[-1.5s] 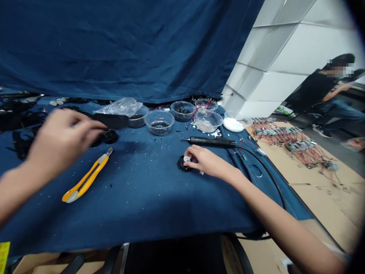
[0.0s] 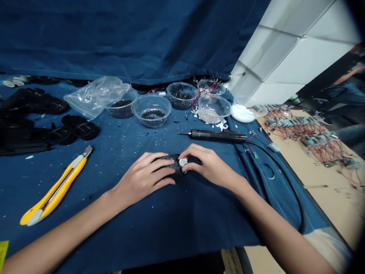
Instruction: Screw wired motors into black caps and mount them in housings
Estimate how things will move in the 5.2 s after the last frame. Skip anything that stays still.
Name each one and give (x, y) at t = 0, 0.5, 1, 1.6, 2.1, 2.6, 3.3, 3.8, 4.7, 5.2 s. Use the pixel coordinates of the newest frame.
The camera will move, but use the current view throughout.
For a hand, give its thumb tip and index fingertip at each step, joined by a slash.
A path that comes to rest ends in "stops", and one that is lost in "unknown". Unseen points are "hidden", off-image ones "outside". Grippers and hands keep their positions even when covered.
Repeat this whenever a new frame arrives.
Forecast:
wired motor in round black cap: (182, 164) (182, 164) (182, 165) (182, 165) (182, 164) (182, 165) (181, 171) stops
black oblong plastic housing: (172, 165) (168, 165) (172, 169) (171, 168) (171, 166) (172, 167) (167, 155) (167, 152) stops
left hand: (171, 181)/(175, 172) (170, 181)/(175, 173) (173, 183)/(175, 172) (167, 183)/(171, 174) (172, 182)/(175, 173) (172, 183)/(175, 173) (165, 173)/(174, 168) (175, 177)/(175, 175) stops
right hand: (183, 167)/(181, 162) (181, 175)/(175, 157) (179, 183)/(174, 156) (180, 173)/(182, 162) (180, 172)/(182, 163) (179, 184)/(175, 158) (186, 177)/(179, 159) (184, 173)/(179, 167) stops

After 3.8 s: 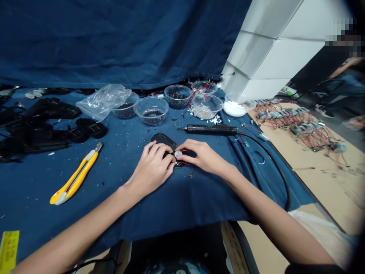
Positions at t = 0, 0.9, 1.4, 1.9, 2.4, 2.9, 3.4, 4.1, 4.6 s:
wired motor in round black cap: (179, 156) (178, 156) (178, 156) (178, 156) (178, 156) (177, 156) (178, 154) (179, 156) (171, 154)
black oblong plastic housing: (165, 142) (165, 142) (164, 142) (164, 142) (164, 142) (169, 146) (168, 152) (163, 166) (174, 154)
left hand: (173, 162)/(173, 161) (173, 161)/(173, 161) (173, 162)/(173, 161) (173, 162)/(172, 161) (174, 162)/(173, 161) (167, 149)/(169, 149) (172, 133)/(174, 134) (179, 158)/(188, 157) (168, 149)/(153, 148)
right hand: (179, 158)/(176, 154) (179, 158)/(176, 154) (179, 158)/(177, 154) (179, 159)/(177, 155) (179, 159)/(177, 155) (177, 161)/(175, 148) (172, 166)/(173, 145) (208, 127)/(203, 133) (207, 125)/(199, 136)

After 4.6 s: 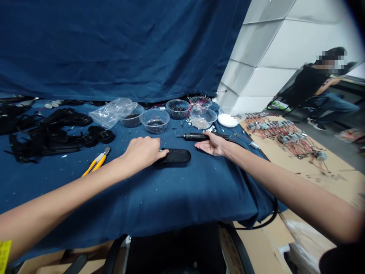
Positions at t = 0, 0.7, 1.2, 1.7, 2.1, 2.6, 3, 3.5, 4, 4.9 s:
wired motor in round black cap: (171, 158) (161, 157) stops
black corded electric screwdriver: (206, 138) (208, 136) (231, 125) (241, 128) (236, 123) (236, 123) (233, 125) (230, 128) (222, 133) (210, 136)
left hand: (168, 152)/(156, 152) (169, 166)/(168, 151) (166, 166)/(161, 150) (169, 167)/(166, 153) (136, 115)/(134, 115) (136, 122)/(134, 121) (140, 114)/(136, 116) (141, 107)/(147, 108) (169, 139)/(173, 141) (170, 141)/(171, 145)
right hand: (203, 133)/(196, 144) (205, 132)/(201, 136) (224, 120)/(221, 121) (237, 124)/(231, 125) (236, 121)/(230, 123) (236, 121)/(229, 123) (231, 122)/(224, 126) (229, 123)/(223, 129) (223, 126)/(217, 131) (214, 128)/(209, 134)

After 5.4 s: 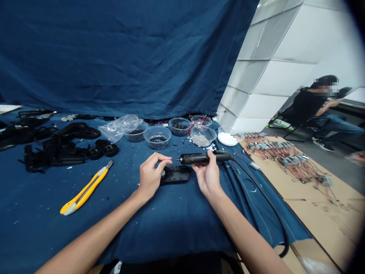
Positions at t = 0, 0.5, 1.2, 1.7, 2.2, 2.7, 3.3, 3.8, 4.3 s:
black corded electric screwdriver: (205, 158) (205, 158) (209, 158) (217, 156) (222, 154) (216, 146) (179, 136) stops
left hand: (168, 159)/(170, 164) (170, 159)/(171, 167) (171, 163)/(176, 157) (174, 167)/(174, 159) (178, 184)/(176, 166) stops
right hand: (209, 151)/(204, 155) (209, 150)/(205, 155) (210, 151)/(206, 155) (216, 149)/(214, 153) (212, 151)/(212, 152) (198, 150)/(202, 149) (161, 148)/(171, 140) unknown

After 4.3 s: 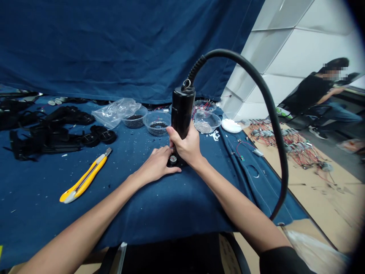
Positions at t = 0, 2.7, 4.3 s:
black corded electric screwdriver: (182, 119) (194, 146) (210, 146)
left hand: (182, 170)/(178, 152) (61, 133)/(64, 128) (211, 149)/(210, 140)
right hand: (167, 129)/(173, 122) (278, 137)/(285, 135) (359, 109)/(343, 105)

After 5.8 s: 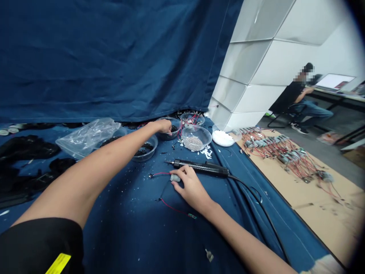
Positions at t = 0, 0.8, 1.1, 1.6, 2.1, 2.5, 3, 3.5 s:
yellow utility knife: (23, 254) (23, 254) (23, 254) (23, 254) (23, 254) (23, 254) (54, 234) (105, 261)
left hand: (171, 135)/(170, 134) (180, 147)/(182, 146) (183, 147)/(182, 145) (183, 144)/(181, 145) (150, 192)/(151, 190) (77, 239)/(84, 217) (41, 267)/(30, 248) outside/(94, 270)
right hand: (174, 183)/(169, 173) (168, 188)/(168, 176) (171, 185)/(170, 175) (171, 186)/(171, 175) (180, 181)/(175, 172) (169, 212)/(167, 203) (137, 214)/(137, 218) (141, 219)/(140, 221)

